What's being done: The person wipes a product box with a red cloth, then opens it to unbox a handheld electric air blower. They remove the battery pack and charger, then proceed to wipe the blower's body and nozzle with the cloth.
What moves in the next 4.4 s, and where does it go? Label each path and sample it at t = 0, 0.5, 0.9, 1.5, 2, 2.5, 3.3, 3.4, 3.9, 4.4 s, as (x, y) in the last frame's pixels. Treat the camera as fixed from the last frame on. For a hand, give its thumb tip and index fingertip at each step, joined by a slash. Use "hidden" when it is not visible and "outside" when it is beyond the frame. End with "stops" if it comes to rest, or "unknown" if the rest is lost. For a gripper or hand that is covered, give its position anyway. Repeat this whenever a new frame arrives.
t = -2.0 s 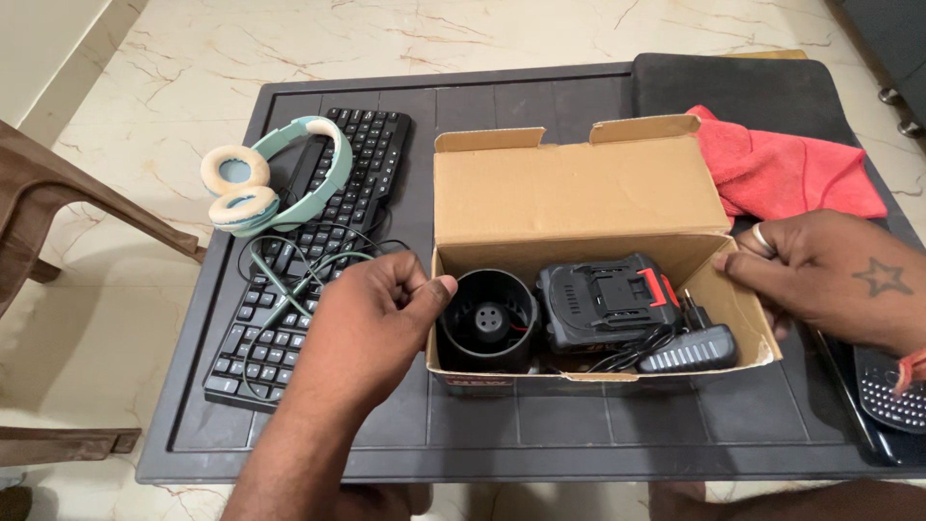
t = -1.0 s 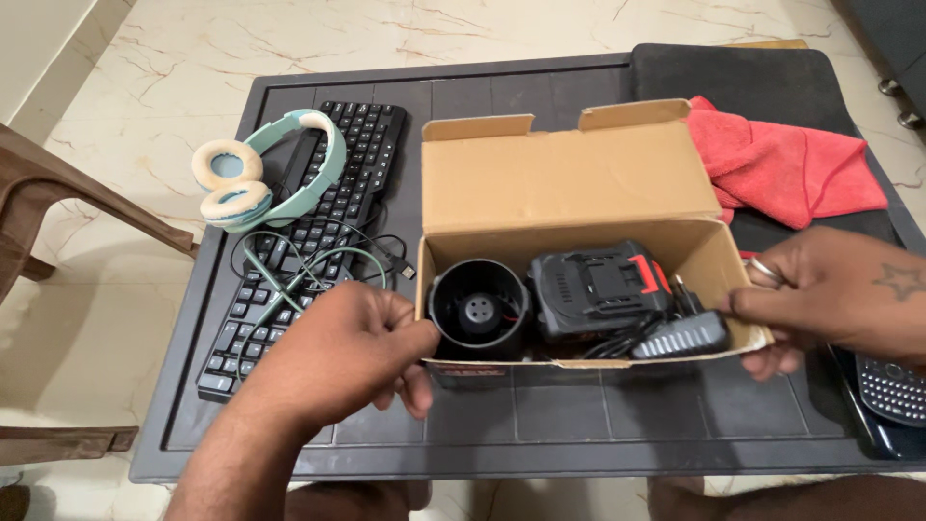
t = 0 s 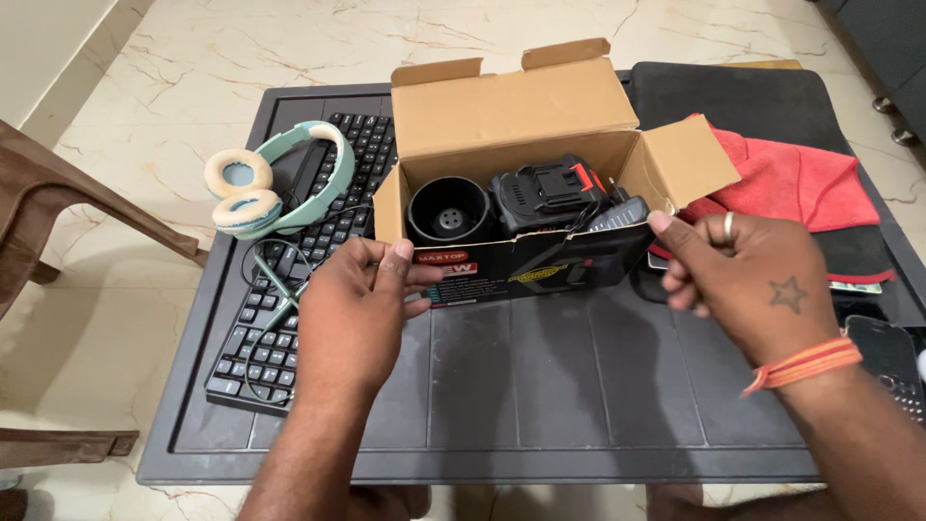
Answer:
black battery pack with red latch: (547, 197) (547, 197) (531, 192) (531, 193) (562, 147) (659, 258) (528, 355) (524, 355) stops
red cloth: (781, 185) (781, 185) (781, 185) (781, 185) (781, 185) (781, 185) (781, 185) (781, 185) (781, 185) (761, 198)
left hand: (403, 242)/(412, 265) (460, 258)/(460, 285) (540, 352)/(509, 356) (546, 348)/(519, 346) (544, 330)/(518, 335) (597, 363)/(538, 259) (473, 281)/(544, 316) (475, 281)/(553, 320) (480, 286)/(538, 307) (484, 290)/(540, 309)
right hand: (660, 223)/(667, 263) (630, 221)/(649, 217) (527, 209)/(576, 171) (510, 233)/(585, 150) (546, 175)/(624, 113) (806, 214)/(651, 199) (603, 342)/(553, 375) (640, 317)/(602, 346) (691, 241)/(734, 176) (662, 264)/(701, 221)

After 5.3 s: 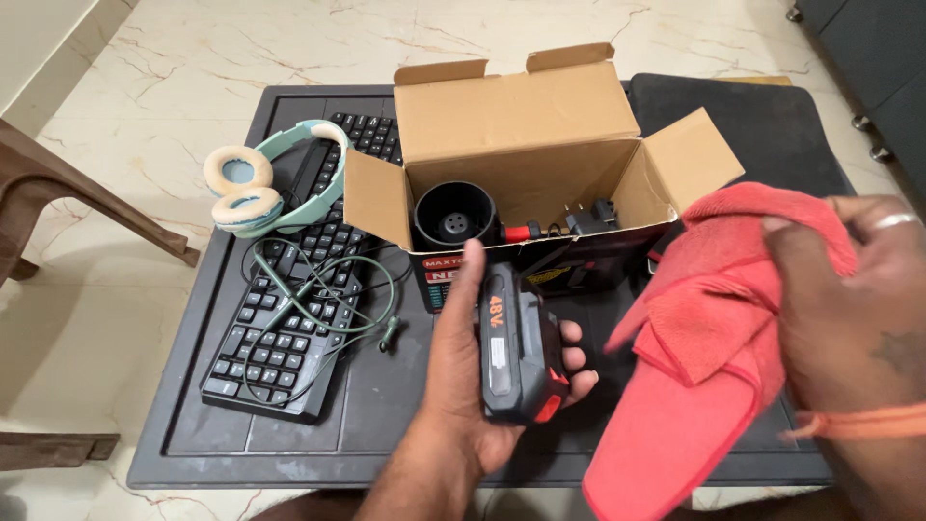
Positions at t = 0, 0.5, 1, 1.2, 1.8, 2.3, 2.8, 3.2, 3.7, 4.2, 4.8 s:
black battery pack with red latch: (518, 347) (530, 367) (527, 369) (524, 368) (514, 378) stops
black charger with cable: (590, 220) (590, 220) (590, 220) (590, 220) (590, 220) (590, 220) (590, 220) (590, 220) (573, 225) stops
red cloth: (712, 326) (763, 287) (776, 281) (767, 280) (710, 297) (695, 325) (672, 327) stops
left hand: (462, 247)/(543, 314) (516, 301)/(536, 322) (502, 317)/(503, 352) (497, 318)/(477, 329) (495, 297)/(500, 299) (505, 296)/(511, 304) (513, 289)/(520, 298) (512, 275)/(521, 284) (506, 264)/(514, 284) (509, 265)/(519, 283) (520, 271)/(529, 285)
right hand: (781, 221)/(805, 219) (821, 210)/(833, 217) (809, 199)/(804, 198) (813, 201)/(819, 209) (719, 262)/(728, 252) (684, 345)/(741, 313) (782, 205)/(820, 189) (615, 181)/(616, 156) (560, 255)/(551, 216) (577, 236)/(576, 194) (589, 247)/(587, 209)

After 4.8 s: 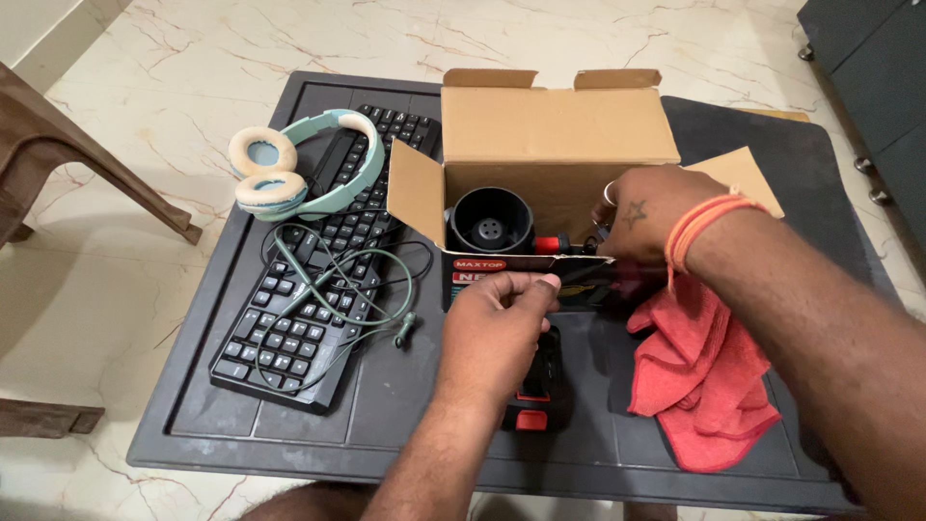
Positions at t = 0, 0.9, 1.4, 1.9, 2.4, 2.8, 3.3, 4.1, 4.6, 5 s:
black charger with cable: (599, 236) (625, 226) (669, 296) (569, 356) (559, 348) (452, 368) (442, 385) (458, 384) stops
left hand: (551, 281)/(556, 296) (568, 288)/(560, 289) (543, 288)/(585, 282) (530, 262)/(583, 298) (567, 342)/(558, 314) (472, 367)/(433, 335) (467, 370)/(422, 342) (417, 319)/(399, 346) (528, 206)/(467, 122) (524, 260)/(455, 229)
right hand: (616, 264)/(613, 226) (634, 194)/(638, 192) (724, 279)/(656, 288) (601, 349)/(571, 347) (598, 330)/(565, 358) (603, 315)/(578, 354) (587, 333)/(571, 360) (591, 326)/(576, 348) (583, 320)/(571, 343) (584, 310)/(572, 334)

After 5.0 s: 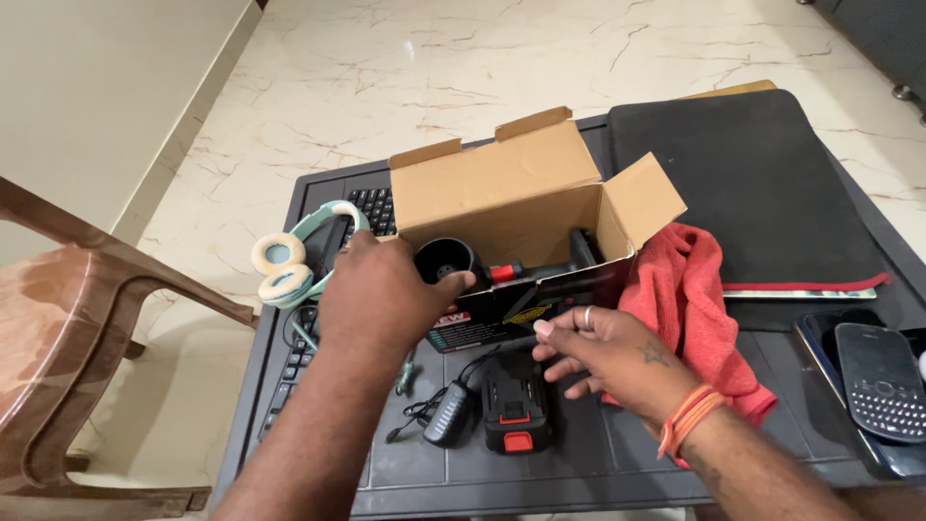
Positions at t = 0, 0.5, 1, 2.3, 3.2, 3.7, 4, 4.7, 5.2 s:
black cardboard product box: (509, 234) (507, 224) (501, 242) (495, 213) (499, 226) (502, 197) (535, 178) (528, 182) (528, 182)
black handheld air blower: (460, 266) (460, 260) (454, 214) (516, 388) (522, 411) (521, 401) (522, 397) (523, 395) (515, 376)
left hand: (469, 289)/(408, 273) (473, 286)/(407, 249) (439, 181)/(375, 159) (434, 299)/(441, 293) (463, 321)/(460, 324) (458, 313)/(455, 317) (454, 312)/(452, 317) (457, 309)/(458, 315) (438, 290)/(422, 296)
right hand: (539, 322)/(542, 343) (546, 328)/(555, 233) (545, 326)/(562, 224) (651, 232)/(641, 263) (616, 284)/(606, 250) (633, 249)/(617, 219) (639, 245)/(620, 210) (668, 221)/(639, 209) (608, 291)/(584, 288)

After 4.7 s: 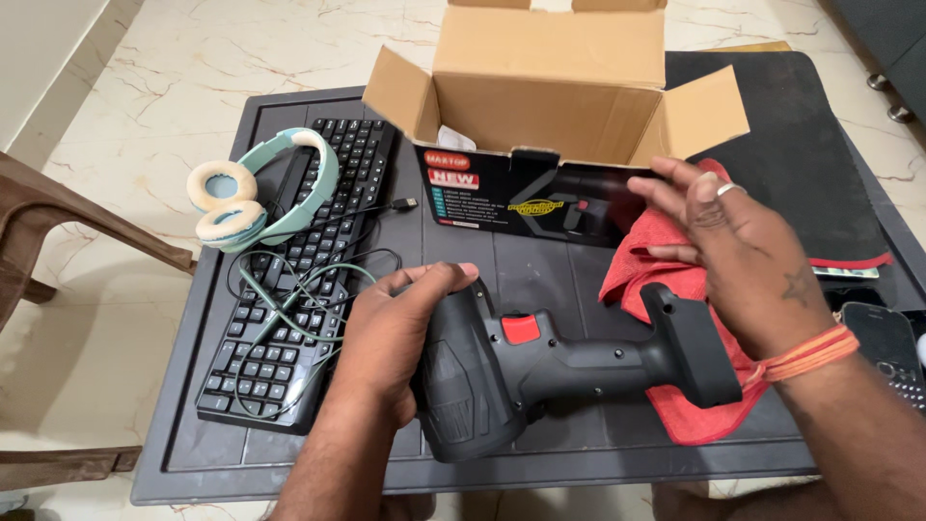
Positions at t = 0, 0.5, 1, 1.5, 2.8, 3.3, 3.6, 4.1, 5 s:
black handheld air blower: (524, 365) (515, 345) (508, 298) (440, 280) (426, 285) (435, 279) (449, 286) (466, 290) (515, 316)
red cloth: (666, 282) (666, 282) (666, 282) (666, 282) (666, 282) (666, 282) (675, 295) (683, 303) (581, 297)
left hand: (461, 269)/(459, 278) (440, 247)/(418, 256) (249, 225)/(427, 216) (275, 273)/(417, 205) (285, 253)/(434, 220) (298, 247)/(440, 206) (321, 240)/(460, 221) (351, 239)/(488, 219) (454, 253)/(548, 262)
right hand: (706, 176)/(659, 169) (630, 254)/(596, 252) (664, 249)/(630, 251) (553, 311)/(540, 314) (692, 203)/(685, 223) (654, 245)/(697, 199) (642, 328)/(667, 244) (698, 226)/(690, 229) (598, 305)/(556, 225)

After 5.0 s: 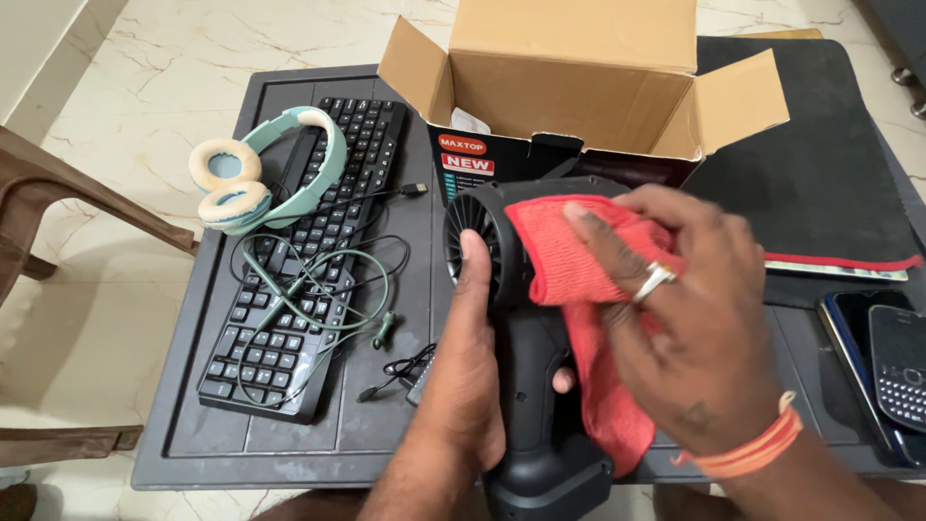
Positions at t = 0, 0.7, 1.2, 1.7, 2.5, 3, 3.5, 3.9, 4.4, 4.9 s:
black handheld air blower: (528, 307) (539, 300) (534, 305) (543, 313) (559, 302) (558, 310) (536, 306) (532, 302) (525, 299) (527, 312)
red cloth: (600, 289) (632, 300) (601, 300) (601, 302) (647, 315) (627, 315) (603, 311) (611, 321) (614, 322) (591, 315)
left hand: (466, 239)/(564, 251) (490, 245)/(576, 263) (495, 254)/(569, 262) (524, 258)/(584, 259) (536, 262)/(598, 295) (551, 269)/(597, 274) (548, 265)/(585, 247) (487, 243)/(567, 255) (458, 237)/(559, 249) (490, 247)/(577, 250)
right hand: (617, 298)/(578, 212) (663, 269)/(608, 199) (658, 291)/(591, 208) (660, 292)/(596, 214) (704, 252)/(661, 200) (633, 247)/(636, 214) (608, 275)/(605, 217) (605, 264)/(607, 217) (590, 277)/(605, 211) (571, 316)/(562, 231)

